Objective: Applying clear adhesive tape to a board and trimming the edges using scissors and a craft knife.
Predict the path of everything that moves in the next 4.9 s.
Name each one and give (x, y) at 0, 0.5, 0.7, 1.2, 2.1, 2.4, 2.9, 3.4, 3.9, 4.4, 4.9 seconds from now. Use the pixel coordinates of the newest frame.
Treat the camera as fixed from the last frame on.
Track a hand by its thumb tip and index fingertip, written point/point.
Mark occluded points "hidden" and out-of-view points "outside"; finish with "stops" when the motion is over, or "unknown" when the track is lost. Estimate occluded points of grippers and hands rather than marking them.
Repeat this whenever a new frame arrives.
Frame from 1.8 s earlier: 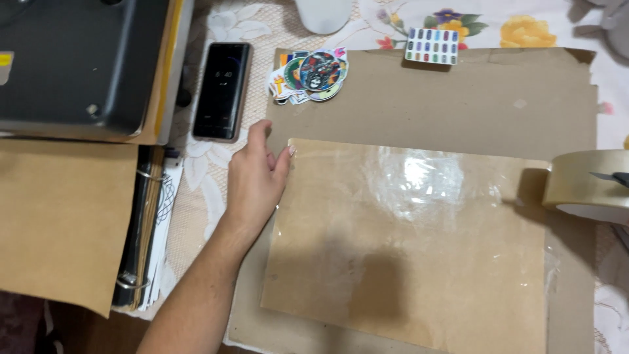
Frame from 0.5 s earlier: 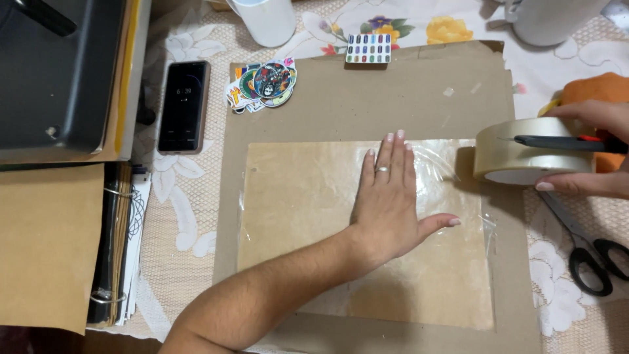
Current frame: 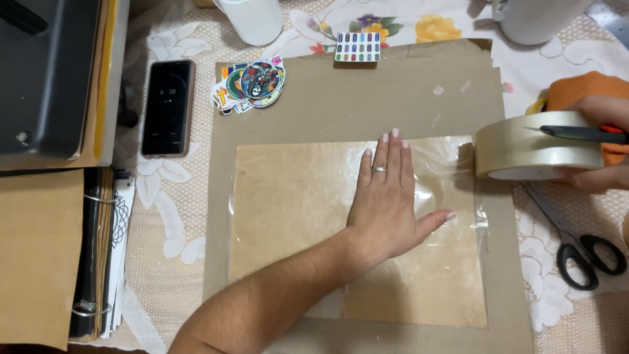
roll of clear tape: (539, 147) (542, 146) (566, 147) (555, 149) (549, 152) (549, 152) (549, 152) (556, 148) (594, 141) (555, 173) (533, 171)
black and red craft knife: (590, 134) (591, 129) (598, 131) (581, 135) (563, 212) (481, 203) (486, 192) outside outside outside (621, 190)
left hand: (454, 213)/(405, 145) (454, 214)/(406, 144) (454, 214)/(406, 145) (493, 246)/(471, 160) (464, 255)/(474, 181) (459, 250)/(461, 190) (459, 251)/(458, 189) (466, 245)/(478, 174) (471, 249)/(479, 172) (465, 152)/(478, 140) (459, 146)/(454, 146)
right hand: (568, 180)/(553, 131) (576, 172)/(565, 129) (576, 178)/(565, 133) (582, 180)/(568, 128) (570, 258)/(599, 204) (475, 247)/(489, 208) (474, 245)/(496, 202) (571, 186)/(602, 93) (599, 165)/outside (564, 159)/(614, 142) (545, 171)/(570, 151)

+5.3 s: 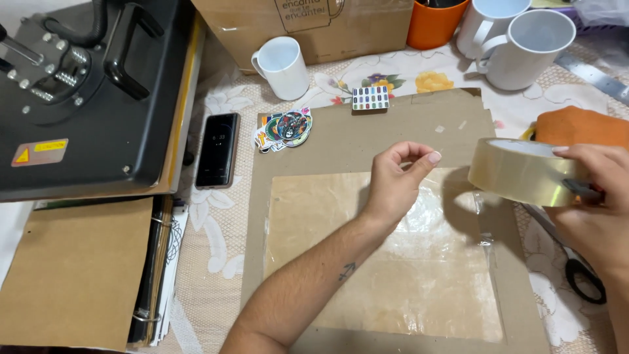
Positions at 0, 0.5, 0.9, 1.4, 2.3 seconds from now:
roll of clear tape: (527, 172) (511, 186) (475, 196) (474, 192) (525, 150)
black and red craft knife: (585, 191) (557, 197) (502, 207) (504, 194) (597, 137)
left hand: (438, 154)/(434, 156) (359, 159)/(353, 157) (324, 173)/(321, 174) (308, 177)/(303, 175) (354, 162)/(328, 129)
right hand: (551, 184)/(558, 151) (533, 195)/(535, 162) (508, 203)/(491, 174) (498, 204)/(497, 174) (559, 175)/(557, 121)

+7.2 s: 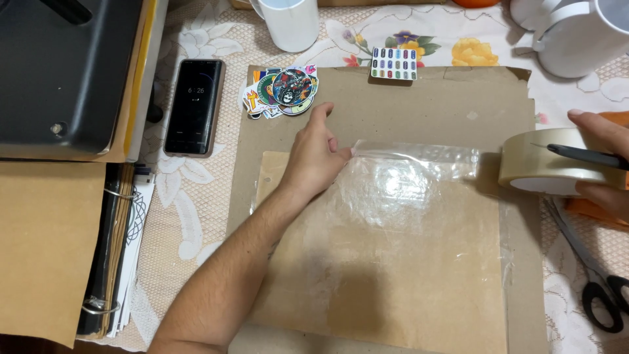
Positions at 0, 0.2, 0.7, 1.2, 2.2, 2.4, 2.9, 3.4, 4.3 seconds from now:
roll of clear tape: hidden (561, 163) (567, 163) (577, 164) (600, 165) (595, 173) stops
black and red craft knife: hidden (592, 157) (585, 154) (600, 157) outside (599, 217) (505, 177) (613, 219) outside
left hand: (349, 152)/(332, 106) (358, 153)/(351, 107) (463, 242)/(429, 162) (503, 258)/(486, 175) (500, 256)/(504, 183) (499, 259)/(501, 183) (493, 257)/(490, 181) (497, 261)/(497, 179) (497, 258)/(509, 191)

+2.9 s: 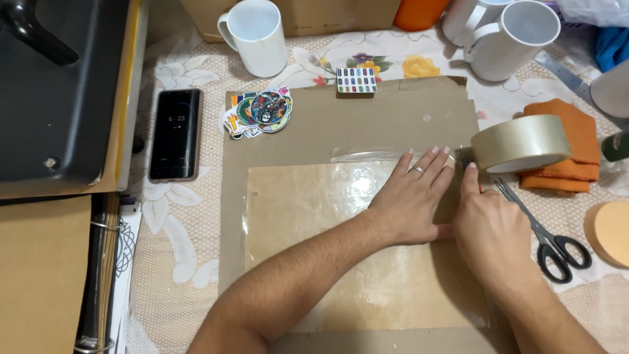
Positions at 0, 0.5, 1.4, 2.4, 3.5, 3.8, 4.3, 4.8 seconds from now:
roll of clear tape: (521, 144) (521, 144) (521, 144) (521, 144) (516, 118) stops
black and red craft knife: (462, 164) (544, 181) (586, 135) (505, 217) (496, 138) (506, 185) (472, 195) (483, 184)
left hand: (464, 231)/(451, 168) (468, 233)/(455, 166) (466, 231)/(467, 174) (466, 232)/(458, 176) (341, 137)/(324, 120) (232, 212)/(224, 205) (250, 204)/(244, 208) (241, 194)/(238, 206)
right hand: (469, 217)/(477, 169) (533, 207)/(530, 171) (553, 165)/(589, 108) (526, 251)/(524, 213) (492, 158)/(529, 123) (491, 183)/(527, 150) (474, 197)/(484, 169) (487, 196)/(489, 168)

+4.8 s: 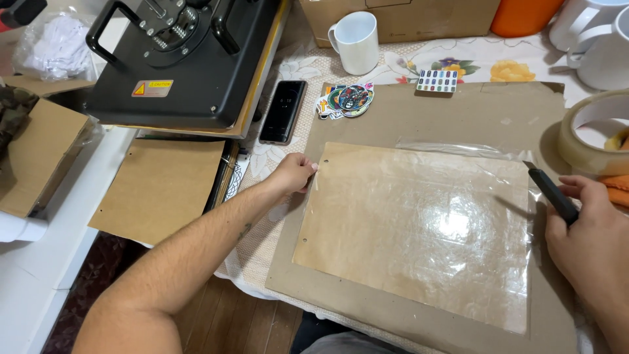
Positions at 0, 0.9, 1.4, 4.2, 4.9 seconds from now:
black and red craft knife: (554, 195) (570, 195) (581, 198) (548, 203) (548, 203)
tape-covered brown kraft sheet: (416, 229) (415, 226) (365, 187) (376, 49) (354, 52)
left hand: (316, 164)/(311, 171) (326, 188)/(312, 190) (286, 158)/(282, 160) unknown
right hand: (556, 207)/(566, 179) (563, 209)/(577, 177) (563, 211)/(598, 173) (480, 87)/(495, 73) (444, 108)/(448, 96)

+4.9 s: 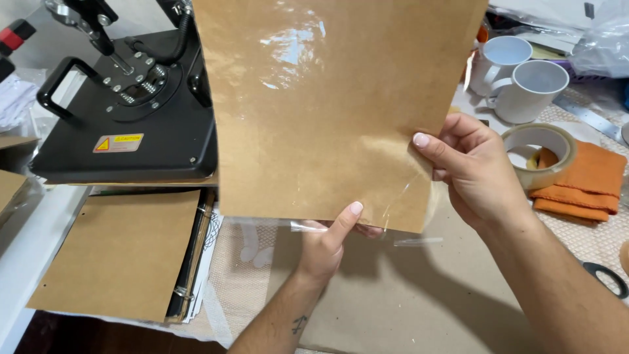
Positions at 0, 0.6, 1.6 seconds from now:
tape-covered brown kraft sheet: (332, 98) (262, 117) (233, 119)
black-handled scissors: (598, 275) (598, 275) (618, 318)
left hand: (359, 206)/(373, 223) (330, 206)/(317, 189) (321, 208)/(333, 214)
right hand: (419, 140)/(420, 130) (570, 248)/(565, 229) (615, 269)/(604, 274)

